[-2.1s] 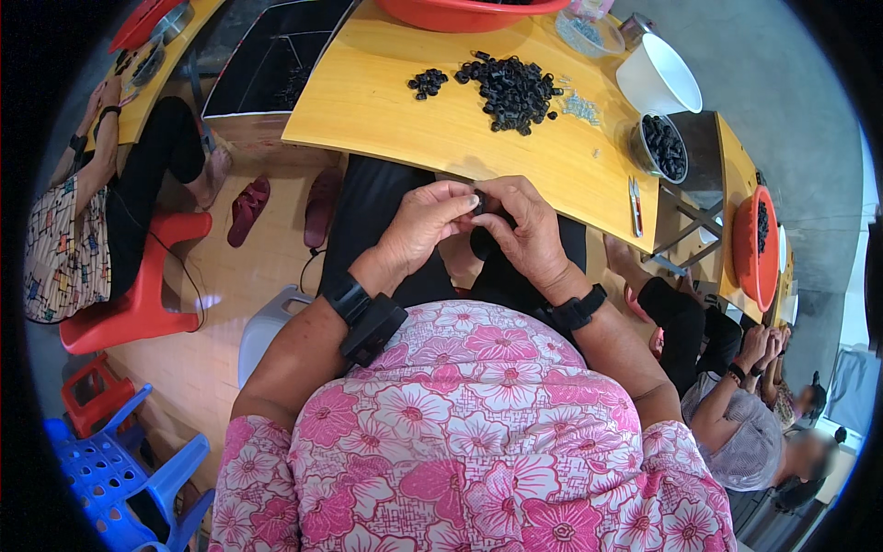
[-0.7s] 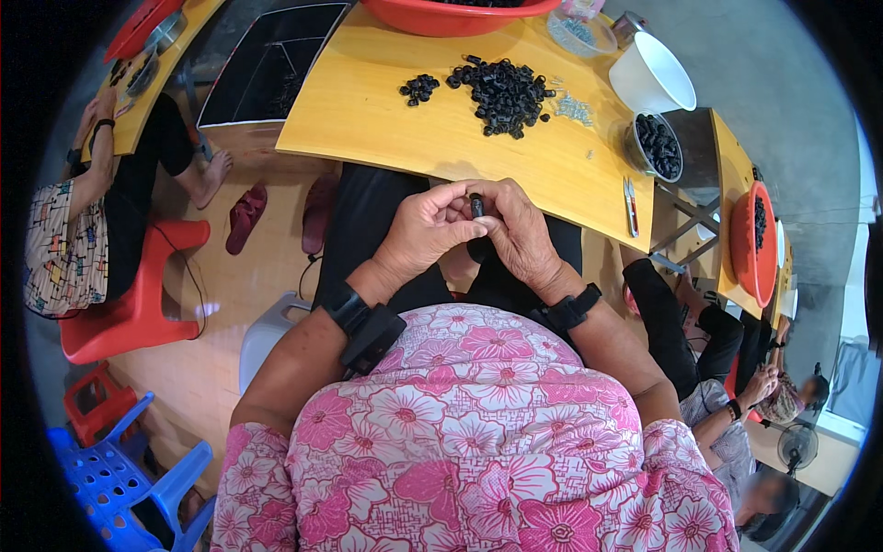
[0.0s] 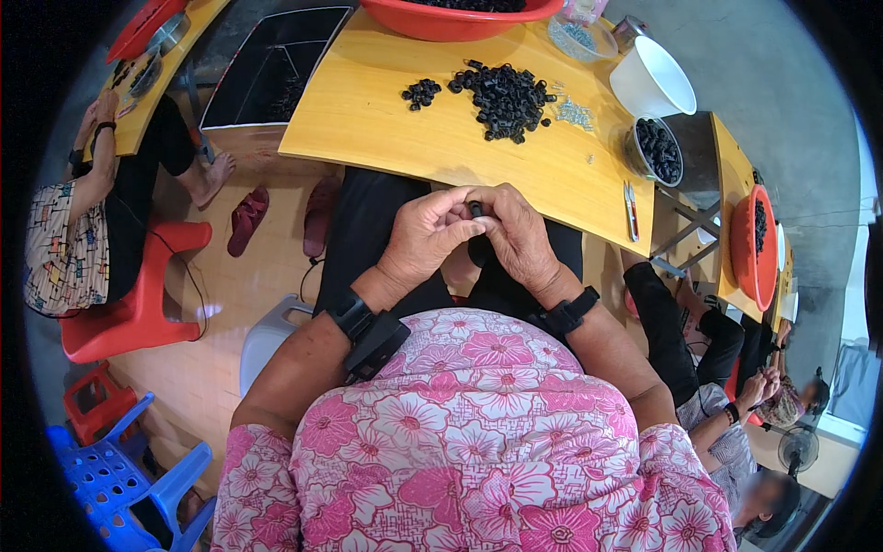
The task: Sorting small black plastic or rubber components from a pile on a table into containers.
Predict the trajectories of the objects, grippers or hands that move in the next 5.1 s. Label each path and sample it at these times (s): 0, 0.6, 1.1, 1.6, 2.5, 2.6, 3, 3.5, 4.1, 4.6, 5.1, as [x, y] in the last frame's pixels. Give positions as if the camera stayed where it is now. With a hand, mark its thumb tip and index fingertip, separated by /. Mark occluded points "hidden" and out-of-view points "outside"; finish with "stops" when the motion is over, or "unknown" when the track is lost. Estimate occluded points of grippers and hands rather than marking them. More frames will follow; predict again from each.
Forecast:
black plastic clip assembly: [475, 208] [665, 145] hidden hidden hidden hidden hidden hidden hidden hidden hidden
small black plastic part: hidden hidden hidden hidden [540, 119] [540, 120] [494, 204] [468, 214] [470, 217] [479, 219] [477, 221]
small metal spring clip: [589, 157] [589, 157] [589, 157] [589, 157] [589, 157] [589, 157] [589, 157] [584, 161] [578, 164] [493, 211] hidden
left hand: [485, 230]/[487, 194] [464, 231]/[473, 200] [462, 231]/[473, 207] [465, 226]/[476, 206] [469, 227]/[479, 207] [468, 227]/[479, 207] [472, 216]/[482, 204] [463, 218]/[473, 215] [466, 223]/[475, 218] [475, 231]/[481, 220] [475, 229]/[479, 223]
right hand: [479, 223]/[473, 195] [660, 152]/[667, 144] [663, 131]/[663, 121] [553, 137]/[553, 124] [540, 129]/[540, 115] [541, 129]/[545, 114] [498, 214]/[500, 196] [585, 174]/[586, 164] [583, 172]/[585, 179] [509, 213]/[507, 203] [493, 227]/[492, 212]

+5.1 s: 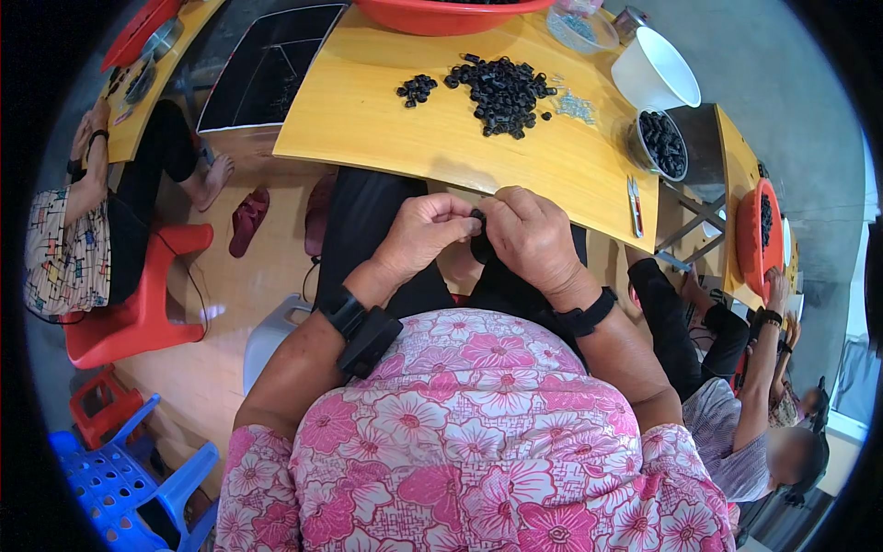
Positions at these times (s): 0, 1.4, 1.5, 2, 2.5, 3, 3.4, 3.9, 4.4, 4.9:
right hand: [492, 223]/[490, 208] [491, 214]/[487, 206] [492, 214]/[488, 205] [497, 221]/[493, 211] [496, 229]/[491, 212] [497, 231]/[489, 217] [496, 222]/[487, 210] [493, 218]/[483, 205] [489, 224]/[479, 212] [537, 163]/[536, 151]

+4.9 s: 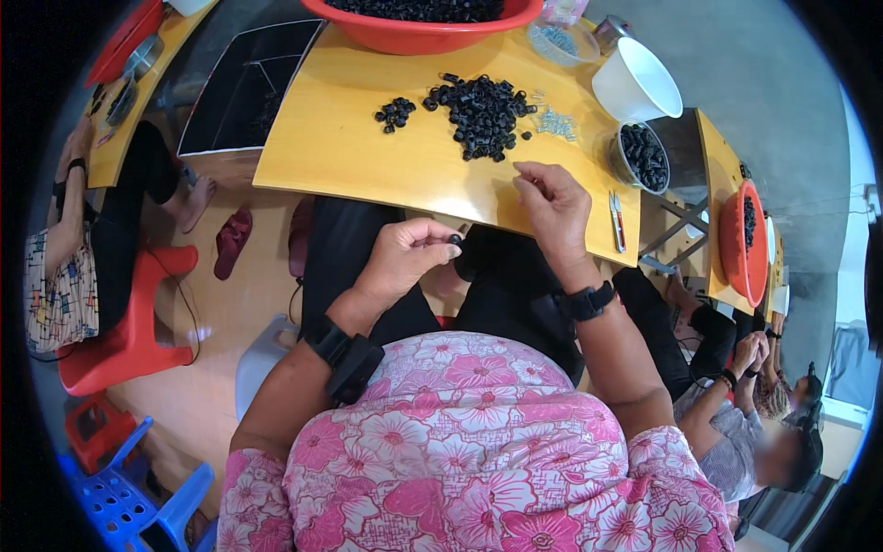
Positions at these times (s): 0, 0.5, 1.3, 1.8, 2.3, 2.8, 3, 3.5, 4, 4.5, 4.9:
small black plastic part: hidden [503, 156] [503, 173] [475, 244] [471, 253] [469, 250] [465, 244] [461, 242] stops
left hand: [453, 252]/[459, 240] [458, 253]/[462, 242] [454, 251]/[460, 239] [457, 254]/[460, 242] [461, 265]/[463, 256] [460, 266]/[461, 258] [457, 261]/[459, 253] [455, 252]/[455, 249] [452, 241]/[454, 241] [445, 235]/[452, 237] [448, 240]/[453, 246]
right hand: [519, 184]/[518, 172] [502, 162]/[514, 153] [504, 179]/[511, 171] [477, 250]/[478, 240] [476, 257]/[473, 249] [470, 254]/[469, 247] [470, 248]/[468, 242] [469, 247]/[461, 233] [458, 255]/[454, 223] [454, 251]/[453, 218] [454, 256]/[451, 226]

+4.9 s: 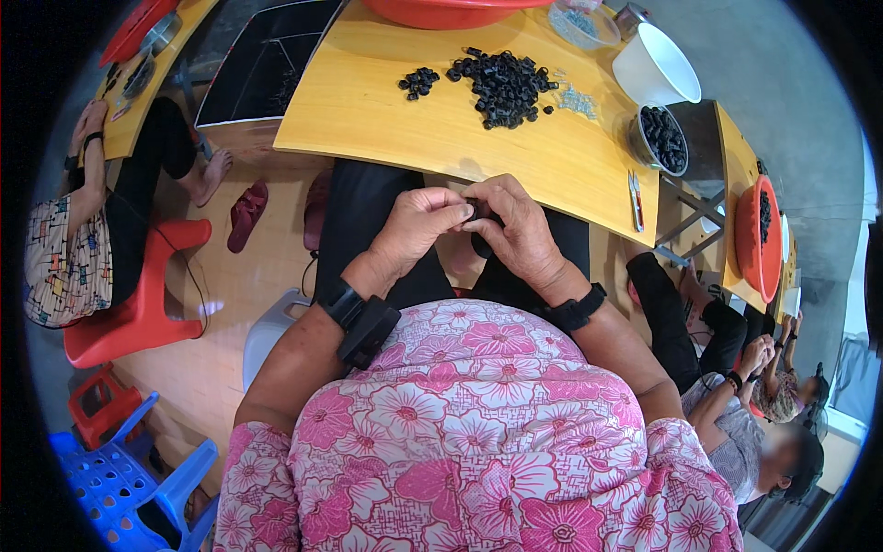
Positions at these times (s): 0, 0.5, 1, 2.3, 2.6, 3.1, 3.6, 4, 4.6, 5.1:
left hand: [467, 209]/[472, 216] [468, 207]/[473, 211] [468, 206]/[474, 212] [482, 232]/[484, 192] [469, 212]/[476, 206] [467, 214]/[471, 210] [469, 215]/[472, 210] [465, 209]/[471, 207] [481, 234]/[485, 192] [480, 226]/[484, 191]
right hand: [472, 224]/[470, 194] [477, 222]/[473, 194] [479, 222]/[473, 193] [477, 222]/[472, 192] [479, 222]/[478, 191] [487, 213]/[478, 195] [483, 213]/[478, 201] [474, 224]/[474, 190] [478, 223]/[472, 190] [479, 218]/[473, 192]

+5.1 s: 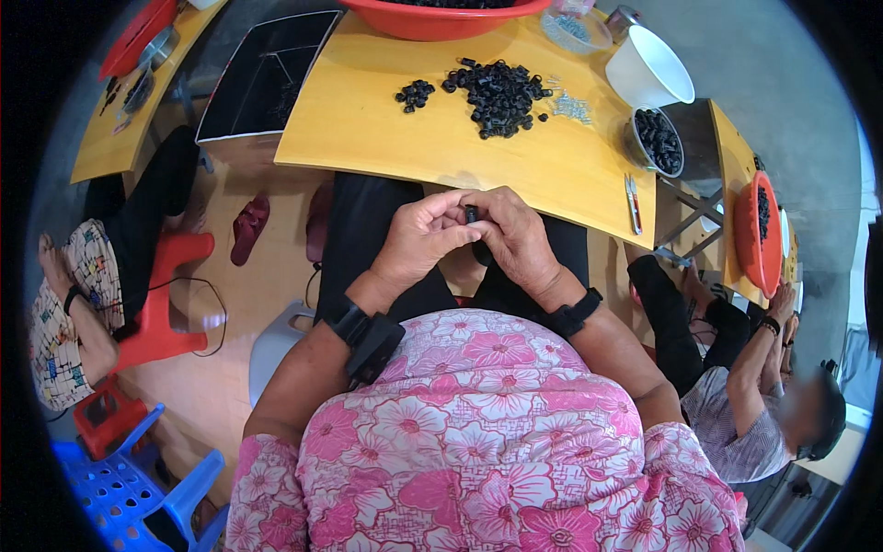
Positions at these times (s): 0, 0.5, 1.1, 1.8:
small black plastic part: [472, 214] [585, 160] hidden hidden
small black plastic part: [472, 214] [585, 160] hidden hidden
left hand: [477, 235]/[480, 200] [459, 241]/[470, 208] [458, 235]/[469, 211] [469, 235]/[479, 216]
right hand: [476, 227]/[470, 202] [578, 175]/[589, 154] [647, 123]/[647, 112] [554, 122]/[547, 111]

